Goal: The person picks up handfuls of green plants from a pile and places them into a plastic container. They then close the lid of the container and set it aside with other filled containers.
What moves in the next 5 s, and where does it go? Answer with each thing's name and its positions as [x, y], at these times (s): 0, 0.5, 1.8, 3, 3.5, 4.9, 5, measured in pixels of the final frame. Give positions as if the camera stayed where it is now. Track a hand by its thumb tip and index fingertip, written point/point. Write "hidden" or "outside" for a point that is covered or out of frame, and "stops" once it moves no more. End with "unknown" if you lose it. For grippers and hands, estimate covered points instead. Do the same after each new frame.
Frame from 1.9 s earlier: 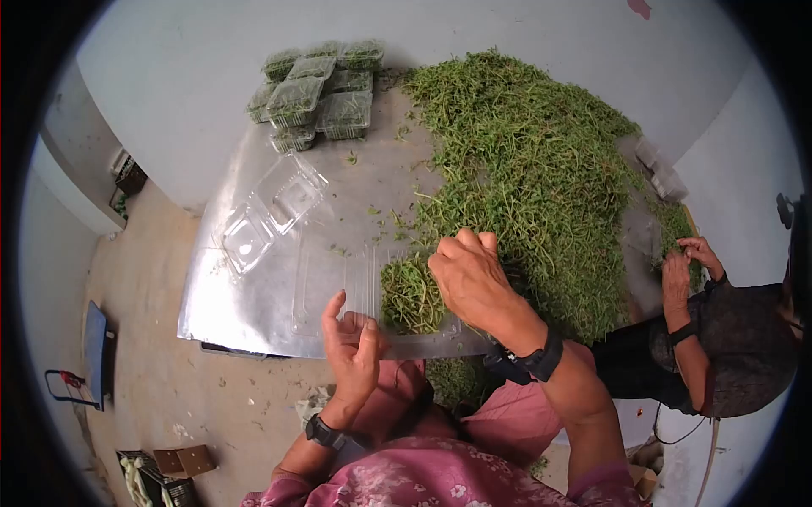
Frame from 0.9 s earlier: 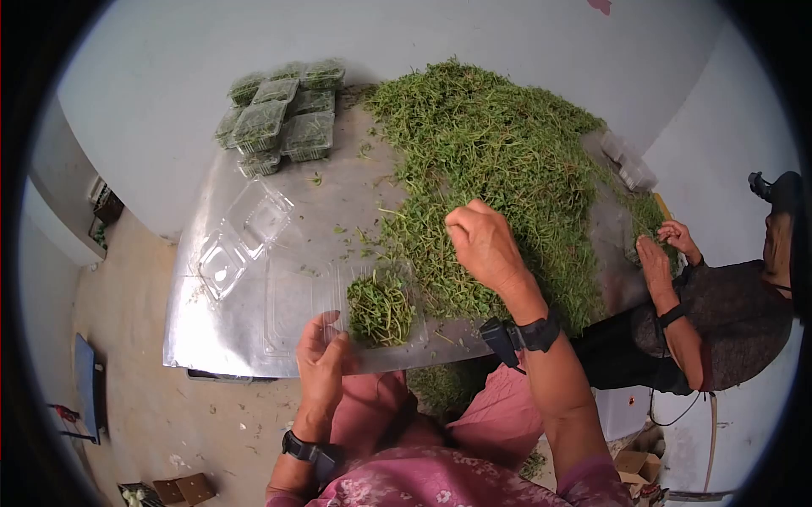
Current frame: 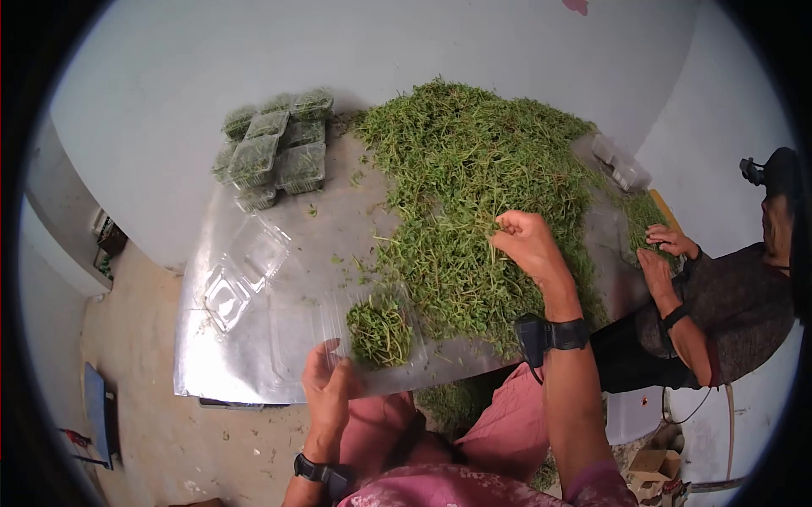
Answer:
handful of green plants: [490, 232] [424, 272] [351, 329] [362, 328] [360, 337] hidden hidden
right hand: [494, 235]/[498, 234] [424, 271]/[429, 269] [362, 336]/[349, 323] [384, 332]/[370, 329] [373, 355]/[372, 359] [384, 332]/[381, 332] [396, 323]/[390, 324]

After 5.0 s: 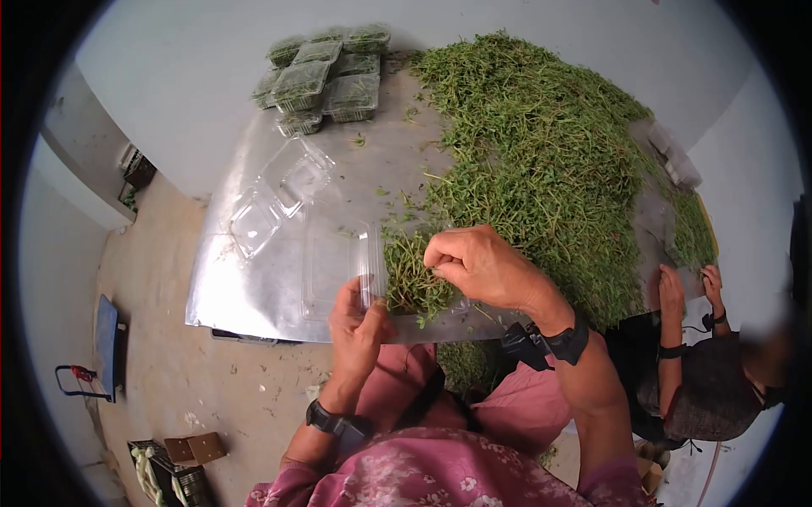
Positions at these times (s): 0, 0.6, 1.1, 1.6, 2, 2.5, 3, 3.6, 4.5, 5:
handful of green plants: hidden hidden hidden hidden hidden hidden hidden hidden [487, 190] [415, 247]
right hand: [447, 265]/[439, 266] [429, 278]/[420, 277] [423, 263]/[430, 253] [399, 297]/[400, 293] [419, 295]/[407, 294] [399, 255]/[392, 241] [406, 276]/[402, 266] [485, 185]/[494, 184] [489, 184]/[494, 188] [423, 253]/[427, 242]

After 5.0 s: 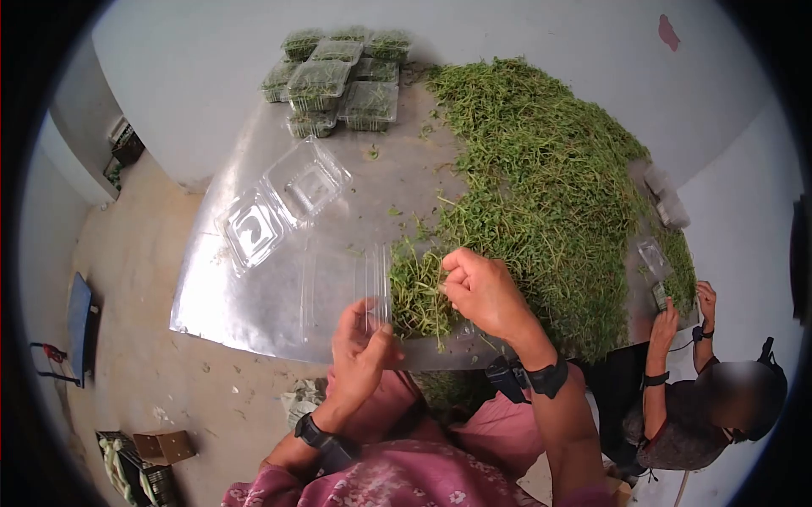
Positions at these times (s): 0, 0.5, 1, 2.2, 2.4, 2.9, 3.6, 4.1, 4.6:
handful of green plants: [435, 278] [418, 287] hidden hidden hidden hidden hidden hidden hidden
handful of green plants: hidden hidden hidden hidden hidden hidden [505, 227] [534, 217] [538, 216]
right hand: [443, 285]/[447, 274] [431, 296]/[428, 293] [477, 268]/[483, 246] [442, 293]/[440, 290] [430, 298]/[429, 296] [523, 218]/[524, 202] [509, 234]/[510, 219] [537, 221]/[544, 220] [543, 215]/[549, 213]

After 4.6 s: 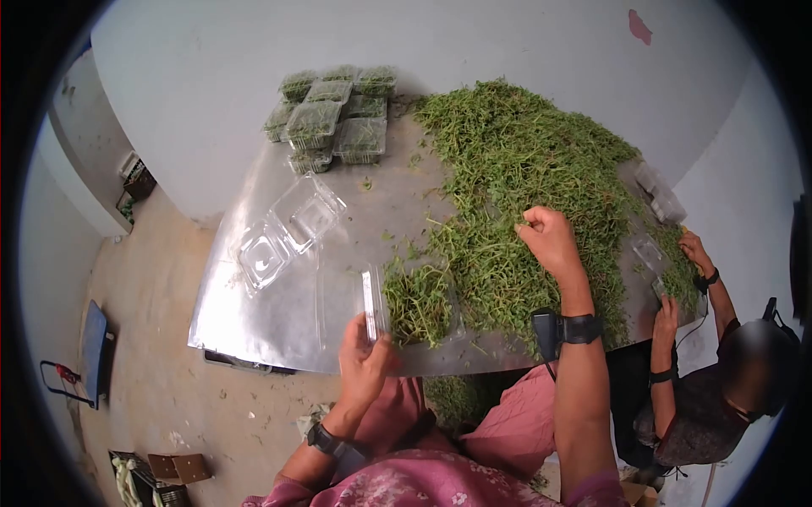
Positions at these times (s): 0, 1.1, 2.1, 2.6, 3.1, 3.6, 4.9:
handful of green plants: [515, 226] [429, 285] [427, 281] [413, 290] hidden hidden hidden
right hand: [519, 224]/[526, 222] [439, 290]/[441, 270] [441, 281]/[441, 273] [429, 299]/[424, 295] [452, 276]/[453, 254] [441, 280]/[443, 269] [536, 291]/[527, 283]

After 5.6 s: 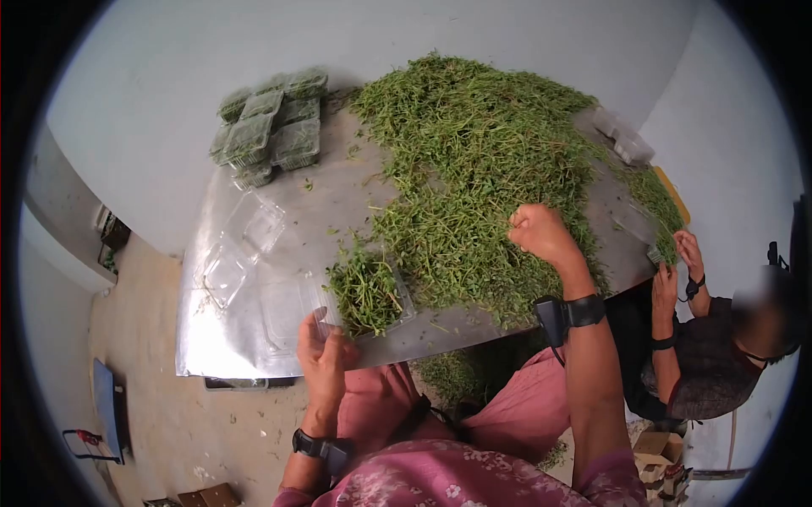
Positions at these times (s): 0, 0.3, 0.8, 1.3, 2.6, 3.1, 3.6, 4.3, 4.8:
handful of green plants: [511, 228] [498, 231] [501, 219] [493, 243] [488, 225] [382, 261] [366, 274] [351, 284] hidden
right hand: [507, 232]/[519, 232] [497, 235]/[526, 238] [501, 223]/[508, 222] [492, 249]/[502, 236] [488, 231]/[495, 224] [382, 272]/[387, 264] [382, 284]/[377, 254] [366, 291]/[363, 286] [384, 242]/[377, 231]

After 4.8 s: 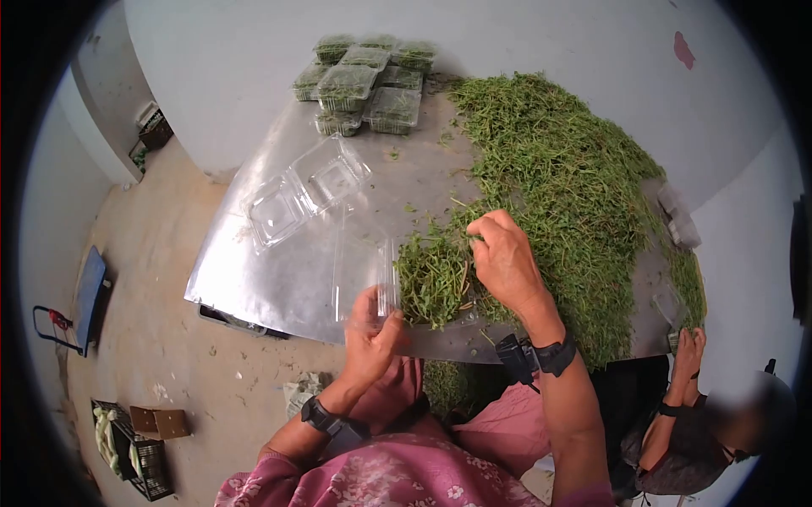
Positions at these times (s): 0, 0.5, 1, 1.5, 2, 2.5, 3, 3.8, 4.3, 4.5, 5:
handful of green plants: hidden hidden hidden hidden hidden hidden [515, 250] [564, 253] [540, 262] [552, 258] [555, 263]
right hand: [477, 242]/[474, 229] [472, 245]/[474, 239] [471, 257]/[474, 258] [455, 280]/[454, 279] [441, 293]/[441, 284] [488, 254]/[491, 256] [525, 256]/[526, 253] [572, 262]/[572, 260] [541, 282]/[544, 270] [555, 269]/[555, 260] [553, 276]/[564, 262]

